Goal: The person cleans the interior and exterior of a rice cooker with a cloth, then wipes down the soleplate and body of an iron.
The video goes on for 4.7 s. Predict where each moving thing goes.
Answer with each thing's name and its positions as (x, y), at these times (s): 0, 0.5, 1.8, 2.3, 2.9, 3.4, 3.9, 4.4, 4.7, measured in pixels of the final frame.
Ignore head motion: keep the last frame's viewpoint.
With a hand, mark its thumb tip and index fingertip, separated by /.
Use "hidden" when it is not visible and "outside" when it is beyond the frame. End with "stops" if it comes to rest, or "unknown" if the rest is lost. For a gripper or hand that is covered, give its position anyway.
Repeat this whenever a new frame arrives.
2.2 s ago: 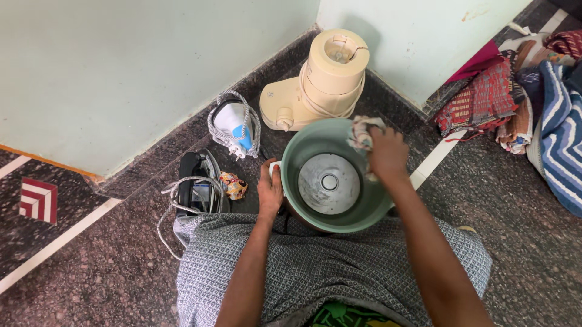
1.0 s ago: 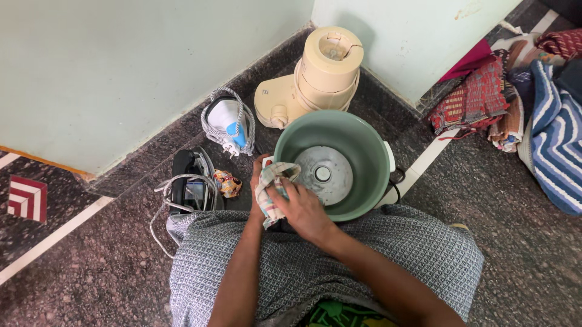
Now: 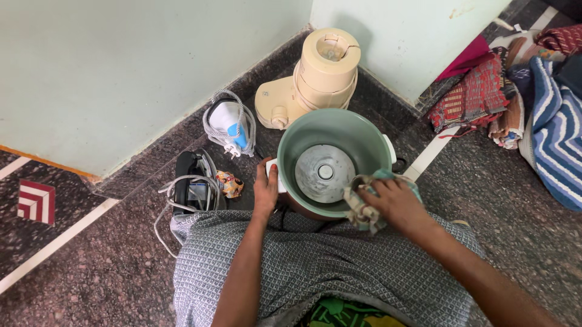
checked cleaning cloth: (375, 200) (296, 210) (389, 184) (393, 141) (391, 142) (396, 159) (374, 140) (362, 143) (326, 158)
right hand: (378, 209)/(356, 189) (305, 229)/(294, 201) (392, 205)/(383, 191) (402, 165)/(388, 144) (394, 163)/(385, 144) (401, 183)/(391, 162) (380, 169)/(371, 139) (374, 171)/(362, 148) (324, 179)/(321, 146)

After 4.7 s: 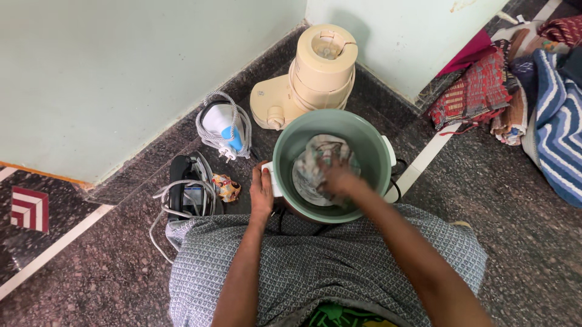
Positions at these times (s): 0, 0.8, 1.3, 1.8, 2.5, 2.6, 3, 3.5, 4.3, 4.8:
brown and green rice cooker: (331, 168) (334, 169) (334, 171) (335, 171) (334, 172) (334, 172) (334, 172) (331, 173) (309, 189) (319, 192)
checked cleaning cloth: (325, 162) (330, 166) (316, 160) (318, 165) (342, 196) (365, 177) (396, 173) (390, 177) (386, 191) (388, 197)
left hand: (265, 170)/(267, 164) (266, 170)/(268, 163) (267, 170)/(269, 164) (267, 171)/(269, 165) (270, 174)/(261, 167) (271, 177)/(259, 165) (347, 209)/(337, 185) (355, 239)/(347, 217) (370, 145)/(343, 147) (358, 168)/(355, 169)
right hand: (322, 183)/(319, 149) (325, 163)/(335, 144) (314, 176)/(315, 148) (315, 178)/(311, 158) (336, 195)/(329, 183) (369, 160)/(365, 162) (396, 150)/(397, 148) (392, 155)/(385, 159) (379, 178)/(376, 166) (383, 196)/(384, 173)

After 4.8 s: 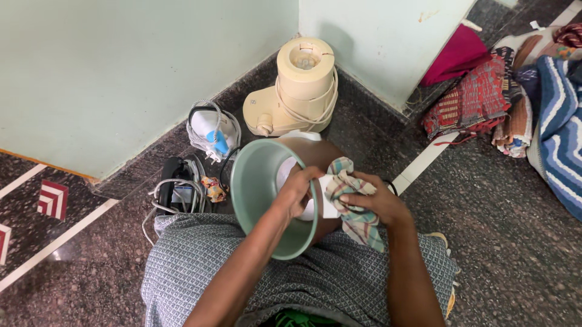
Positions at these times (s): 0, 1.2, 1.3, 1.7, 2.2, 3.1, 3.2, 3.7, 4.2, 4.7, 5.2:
brown and green rice cooker: (289, 194) (297, 190) (297, 191) (290, 189) (289, 187) (302, 190) (302, 190) (297, 193) (300, 190) stops
checked cleaning cloth: (353, 201) (290, 135) (291, 145) (321, 155) (332, 161) (305, 138) (309, 137) (313, 157) (329, 135) (348, 150) (355, 176)
left hand: (321, 171)/(322, 173) (288, 203)/(294, 182) (291, 205)/(287, 174) (281, 207)/(271, 168) (270, 199)/(264, 165) (284, 214)/(277, 176) (287, 215)/(283, 176) (285, 219)/(282, 179) (289, 215)/(288, 170) (294, 214)/(293, 169) (297, 214)/(293, 168)
right hand: (346, 199)/(353, 177) (288, 138)/(286, 126) (295, 159)/(290, 138) (319, 169)/(322, 150) (326, 154)/(337, 143) (300, 144)/(293, 125) (299, 136)/(299, 131) (287, 176)/(296, 149) (327, 133)/(329, 138) (340, 149)/(346, 140) (345, 195)/(345, 183)

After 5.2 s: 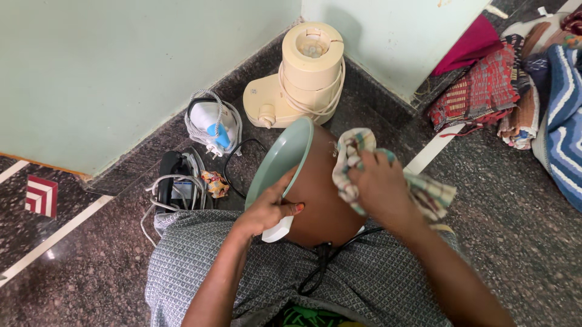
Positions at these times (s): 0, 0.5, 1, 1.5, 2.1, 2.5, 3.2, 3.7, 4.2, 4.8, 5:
brown and green rice cooker: (309, 183) (312, 185) (311, 183) (312, 182) (308, 180) (306, 178) (305, 175) (307, 175) (301, 175) (298, 175) (296, 180)
checked cleaning cloth: (364, 169) (366, 140) (368, 181) (368, 145) (379, 170) (338, 174) (323, 170) (367, 158) (368, 181) stops
left hand: (305, 210)/(299, 161) (307, 211)/(303, 164) (307, 209)/(303, 164) (302, 208)/(298, 165) (299, 199)/(288, 161) (299, 195)/(286, 157) (298, 178)/(279, 145) (306, 178)/(288, 144) (295, 166)/(283, 149) (294, 168)/(271, 148) (294, 200)/(272, 177)
right hand: (354, 188)/(353, 176) (355, 143)/(347, 134) (357, 204)/(355, 194) (360, 133)/(357, 132) (387, 151)/(387, 146) (318, 203)/(330, 177) (312, 201)/(320, 170) (364, 151)/(369, 139) (370, 162)/(374, 167) (368, 158)/(363, 159) (364, 157)/(358, 156)

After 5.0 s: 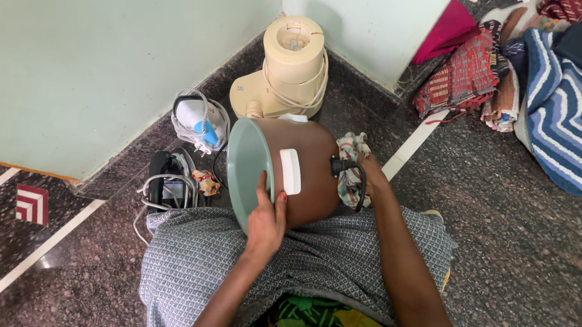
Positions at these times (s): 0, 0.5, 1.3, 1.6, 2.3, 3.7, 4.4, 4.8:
checked cleaning cloth: (353, 168) (347, 155) (356, 140) (357, 139) (350, 139) (402, 117) (321, 136) (324, 158)
left hand: (282, 193)/(260, 171) (289, 178)/(276, 171) (294, 177)/(280, 168) (296, 178)/(283, 168) (293, 182)/(280, 171) (281, 176)/(267, 164) (290, 175)/(278, 164) (299, 197)/(284, 180)
right hand: (350, 148)/(345, 148) (336, 156)/(341, 144) (361, 163)/(347, 144) (346, 161)/(349, 146) (341, 142)/(343, 137) (411, 95)/(422, 82) (306, 147)/(304, 126) (308, 178)/(313, 161)

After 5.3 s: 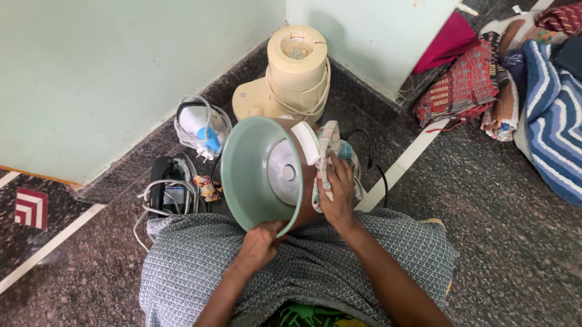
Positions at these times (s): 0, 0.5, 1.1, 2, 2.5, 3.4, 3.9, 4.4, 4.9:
brown and green rice cooker: (278, 174) (292, 189) (288, 173) (286, 170) (287, 168) (284, 166) (280, 166) (279, 168) (272, 167)
checked cleaning cloth: (334, 162) (338, 158) (315, 190) (327, 159) (319, 168) (310, 172) (311, 155) (299, 167) (302, 160)
left hand: (283, 238)/(285, 224) (314, 218)/(300, 211) (304, 139)/(294, 151) (296, 130)/(300, 143) (306, 121)/(306, 128) (299, 121)/(297, 135) (293, 117)/(302, 130) (277, 114)/(288, 143) (261, 168)/(269, 160)
right hand: (319, 176)/(324, 161) (329, 168)/(333, 153) (283, 228)/(290, 198) (316, 171)/(315, 141) (287, 199)/(292, 175) (295, 176)/(307, 145) (299, 133)/(305, 114) (286, 156)/(286, 125) (275, 156)/(289, 130)

